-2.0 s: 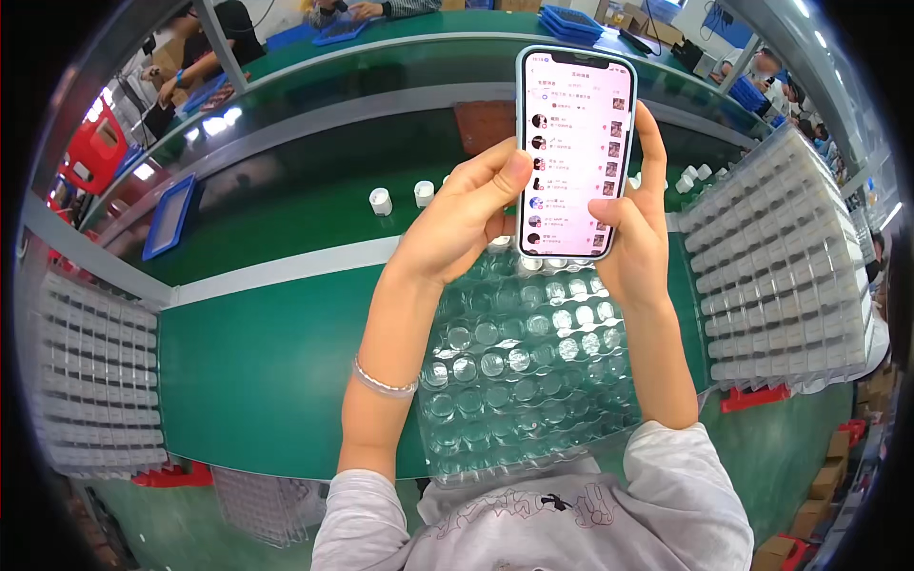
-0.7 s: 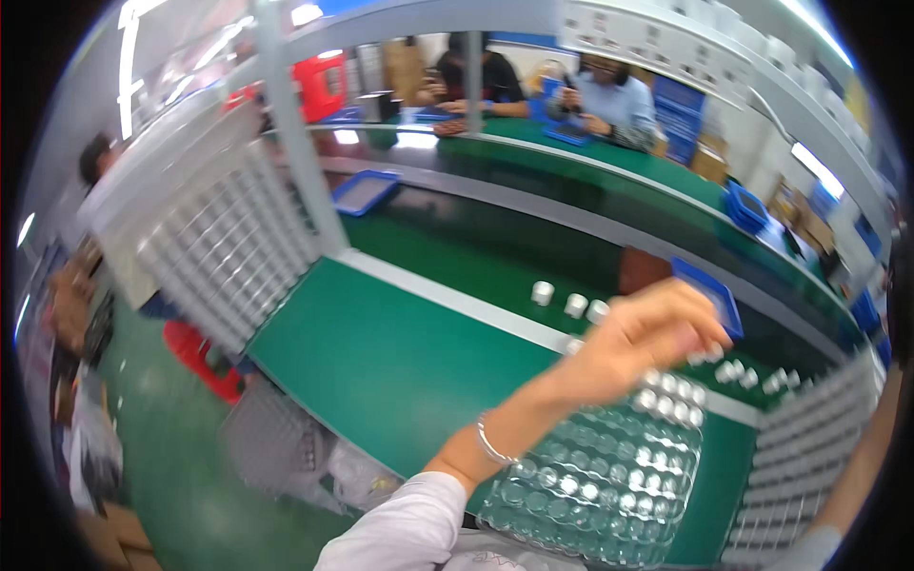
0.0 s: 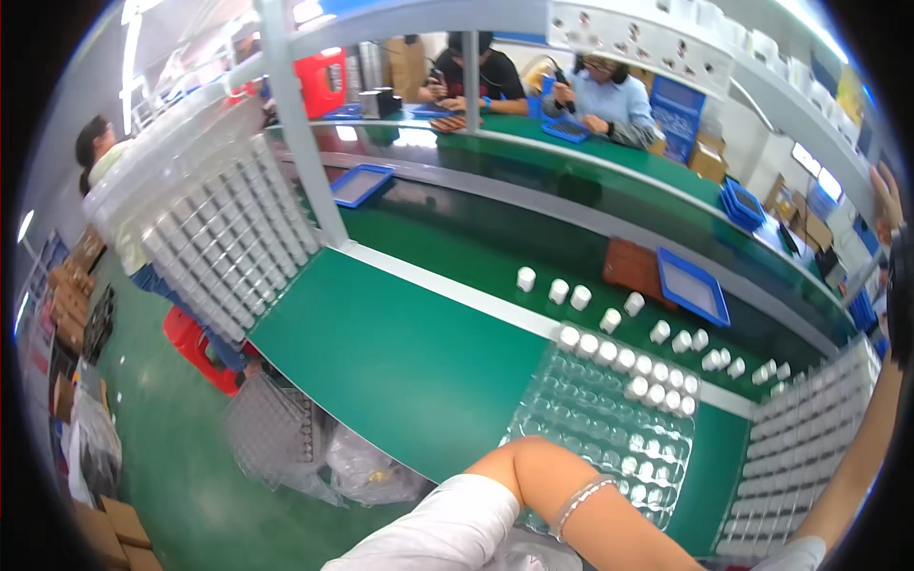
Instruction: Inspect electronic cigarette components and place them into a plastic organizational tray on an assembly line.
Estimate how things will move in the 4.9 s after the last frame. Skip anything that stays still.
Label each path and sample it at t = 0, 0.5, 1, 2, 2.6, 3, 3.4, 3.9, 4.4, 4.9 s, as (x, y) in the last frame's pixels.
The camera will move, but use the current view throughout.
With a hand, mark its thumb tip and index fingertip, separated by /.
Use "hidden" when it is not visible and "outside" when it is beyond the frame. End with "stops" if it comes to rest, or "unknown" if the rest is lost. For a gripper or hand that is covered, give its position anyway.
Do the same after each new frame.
white e-cigarette pod: (634, 303) (634, 303) (634, 303) (657, 343) (663, 342) (663, 340) (654, 334) (615, 357) (616, 364) (616, 364)
white e-cigarette pod: (660, 331) (660, 331) (632, 308) (706, 340) (727, 316) (702, 344) (706, 321) (636, 364) (632, 371) (632, 371)
white e-cigarette pod: (681, 341) (681, 341) (681, 341) (681, 341) (681, 341) (681, 341) (681, 341) (681, 341) (681, 341) (642, 299)
white e-cigarette pod: (698, 340) (698, 340) (698, 340) (698, 340) (698, 340) (698, 340) (698, 340) (698, 340) (698, 340) (679, 309)

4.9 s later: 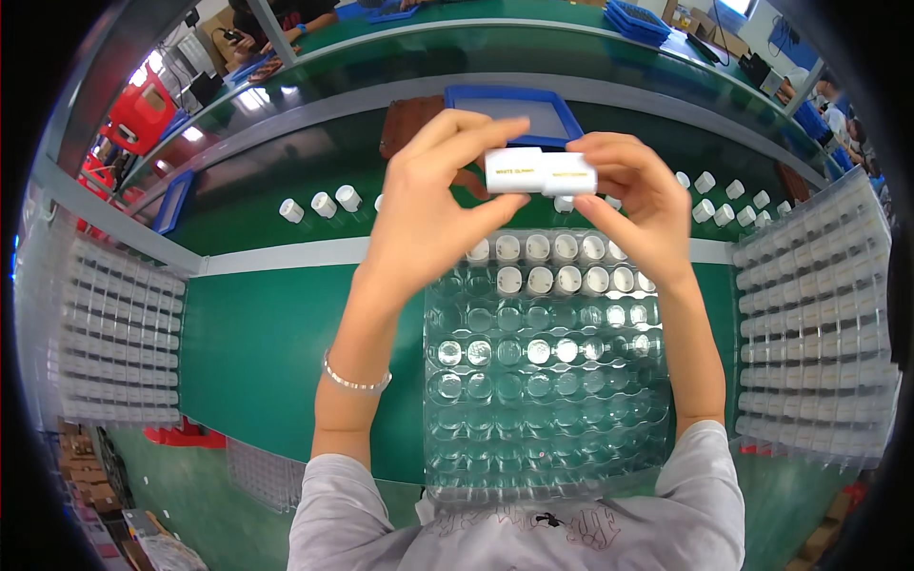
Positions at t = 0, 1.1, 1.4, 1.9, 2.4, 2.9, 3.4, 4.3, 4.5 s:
white e-cigarette pod: (514, 170) (525, 209) (496, 196) (445, 282) stops
white e-cigarette pod: (568, 174) (627, 205) (560, 195) (476, 280) stops
white e-cigarette pod: (564, 201) hidden hidden hidden (513, 164) (544, 187) (563, 205) (567, 228) (570, 216)
white e-cigarette pod: (649, 186) (649, 186) (649, 186) (649, 186) (560, 154) (617, 189) (632, 202) (638, 229) (643, 222)
left hand: (510, 199)/(516, 139) (522, 226)/(528, 185) (492, 243)/(479, 152) (461, 255)/(460, 208) (524, 186)/(515, 141) (543, 218)/(524, 158) (552, 224)/(541, 185) (548, 221)/(543, 204) (553, 236)/(555, 187)
right hand: (577, 200)/(581, 156) (635, 202)/(612, 201) (546, 245)/(575, 187) (501, 245)/(495, 207) (577, 176)/(577, 137) (627, 224)/(623, 174) (641, 195)/(622, 185) (665, 176)/(600, 215) (667, 186)/(604, 195)

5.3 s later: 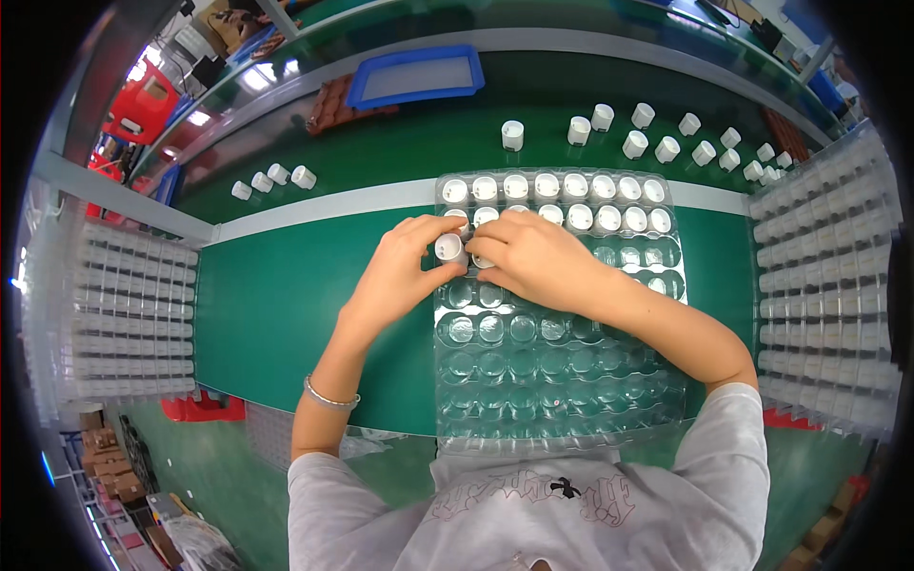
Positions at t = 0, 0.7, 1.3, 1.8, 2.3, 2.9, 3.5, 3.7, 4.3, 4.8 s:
white e-cigarette pod: (513, 136) (516, 112) (584, 136) (584, 137) (603, 183) (576, 171) (530, 196) (516, 245) (522, 253) (522, 253)
white e-cigarette pod: (578, 130) (577, 104) (669, 140) (707, 136) (670, 152) (651, 179) (591, 181) (556, 249) (547, 258) (558, 252)
white e-cigarette pod: (603, 117) (603, 117) (603, 117) (603, 117) (603, 117) (603, 117) (603, 117) (603, 117) (603, 117) (498, 98)
white e-cigarette pod: (636, 144) (636, 144) (636, 144) (636, 144) (636, 144) (636, 144) (636, 144) (636, 144) (636, 144) (530, 134)
left hand: (459, 273)/(462, 225) (528, 135)/(525, 97) (549, 195)/(540, 120) (546, 201)/(534, 128) (580, 232)/(554, 154) (552, 163)/(535, 166) (524, 218)/(537, 172) (517, 260)/(530, 212) (515, 131)/(499, 95) (512, 110)/(490, 86)
right hand: (489, 272)/(479, 243) (590, 125)/(585, 86) (639, 198)/(668, 141) (687, 196)/(777, 114) (669, 199)/(693, 160) (670, 154)/(650, 165) (594, 202)/(593, 164) (558, 250)/(548, 215) (553, 262)/(539, 236) (533, 136)/(525, 120)

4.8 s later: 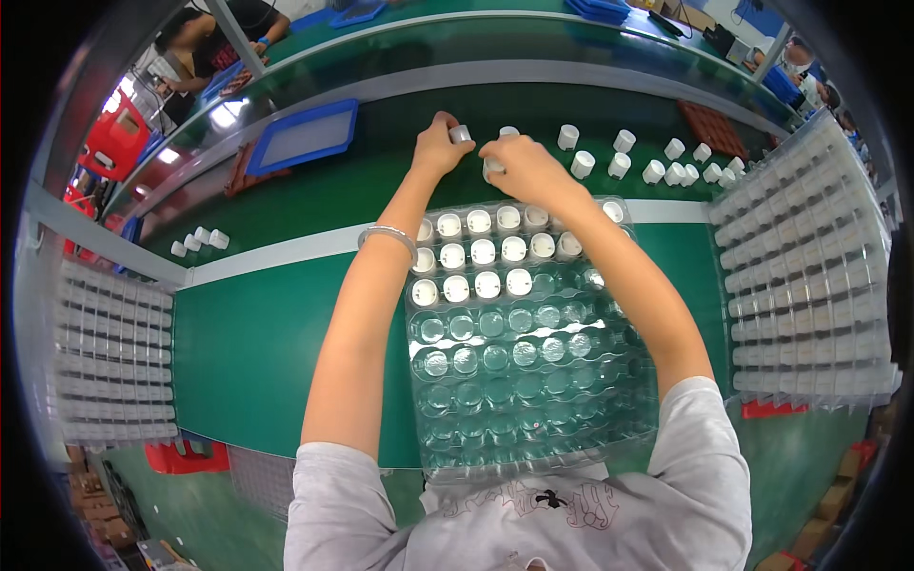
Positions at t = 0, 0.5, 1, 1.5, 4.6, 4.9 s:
white e-cigarette pod: (460, 136) (508, 177) (530, 186) (542, 170) (583, 279) (583, 279)
white e-cigarette pod: (493, 167) (603, 165) (608, 174) (585, 186) (609, 277) (609, 277)
left hand: (475, 145)/(453, 122) (514, 230)/(500, 158) (517, 241)/(485, 166) (500, 205)/(493, 185) (355, 258)/(314, 260) (377, 237)/(340, 224)
right hand: (496, 169)/(488, 153) (604, 208)/(617, 138) (609, 233)/(614, 167) (606, 178)/(585, 183) unknown

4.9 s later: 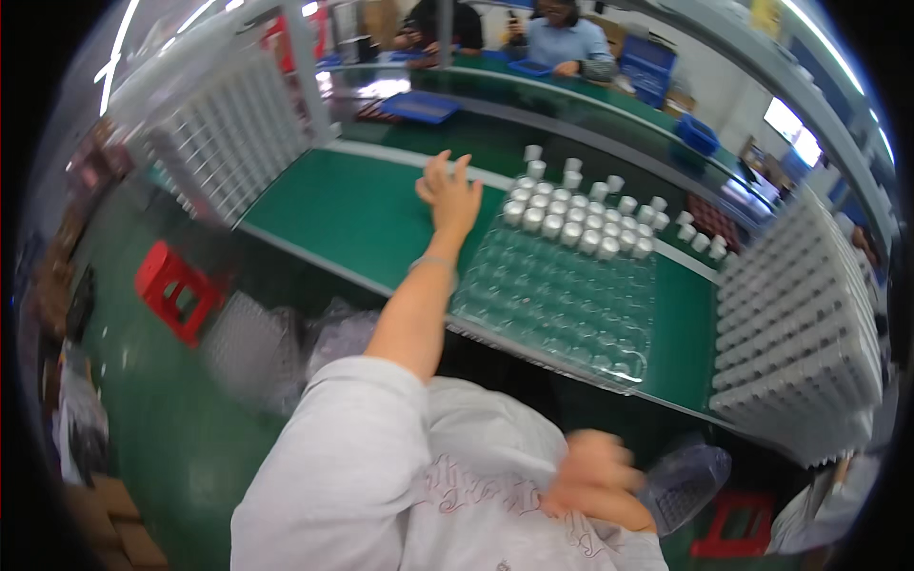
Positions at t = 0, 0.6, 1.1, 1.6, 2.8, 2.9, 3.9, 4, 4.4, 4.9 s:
white e-cigarette pod: hidden hidden hidden hidden (571, 191) (572, 190) (620, 164) (621, 168) (620, 174) (634, 189)
white e-cigarette pod: hidden hidden hidden hidden (601, 204) (600, 203) (646, 185) (647, 187) (657, 174) (659, 175)
left hand: (484, 179)/(469, 156) (459, 370)/(451, 355) (498, 383)/(504, 358) (511, 381)/(511, 358) (564, 202)/(573, 188) (564, 199)/(574, 186) (610, 167)/(608, 163) (611, 167)/(609, 167) (613, 186)/(620, 157) (620, 207)/(639, 185)
right hand: (602, 528)/(613, 525) (498, 386)/(522, 369) (499, 360)/(518, 350) (502, 361)/(520, 345) (599, 214)/(600, 197) (601, 213)/(601, 197) (660, 168)/(645, 188) (657, 173)/(647, 187) (673, 168)/(657, 181) (663, 179)/(661, 174)

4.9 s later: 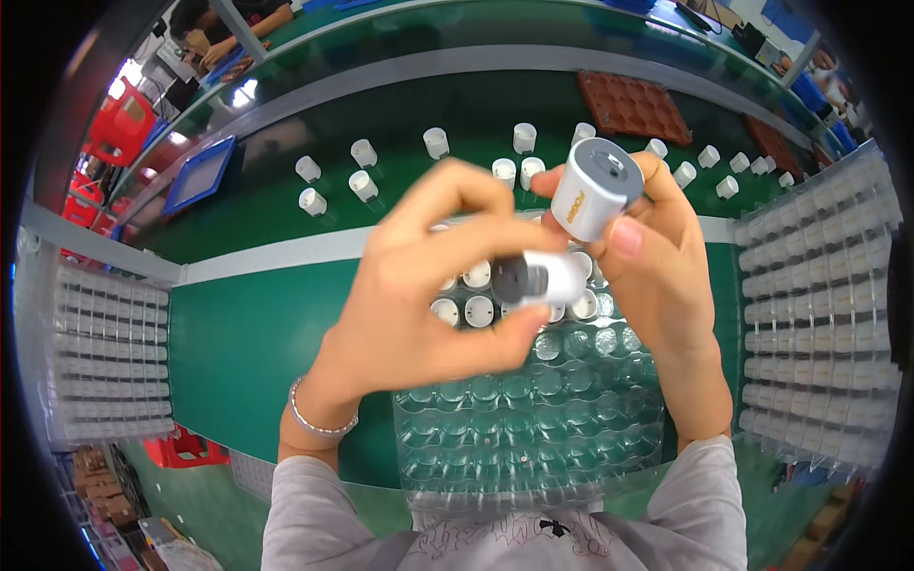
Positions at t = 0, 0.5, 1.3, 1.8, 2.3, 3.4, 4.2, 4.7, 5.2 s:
white e-cigarette pod: (540, 278) (607, 295) (649, 292) stops
white e-cigarette pod: (596, 188) (663, 282) (673, 287) stops
white e-cigarette pod: (503, 173) (503, 173) (493, 162) (618, 187) (622, 203) (659, 327) stops
white e-cigarette pod: (531, 173) (531, 173) (528, 160) (689, 189) (699, 200) (687, 317) stops
white e-cigarette pod: (592, 163) (592, 163) (592, 163) (592, 163) (592, 163) (592, 163) (549, 164) (739, 210) (754, 213)
white e-cigarette pod: (622, 167) (622, 167) (622, 167) (622, 167) (622, 167) (622, 167) (582, 165) (790, 215) (805, 224)
left hand: (519, 318)/(548, 245) (602, 310)/(639, 271) (482, 185)/(481, 154) (569, 220)/(595, 144) (594, 215)/(591, 156) (648, 347)/(676, 310) (531, 181)/(527, 146) (642, 244)/(654, 162) (661, 237)/(652, 166)
right hand: (611, 213)/(598, 167) (666, 307)/(672, 257) (524, 174)/(511, 139) (659, 228)/(675, 157) (687, 221)/(676, 168) (692, 336)/(686, 294) (575, 172)/(564, 146) (707, 245)/(737, 207) (718, 247)/(743, 207)

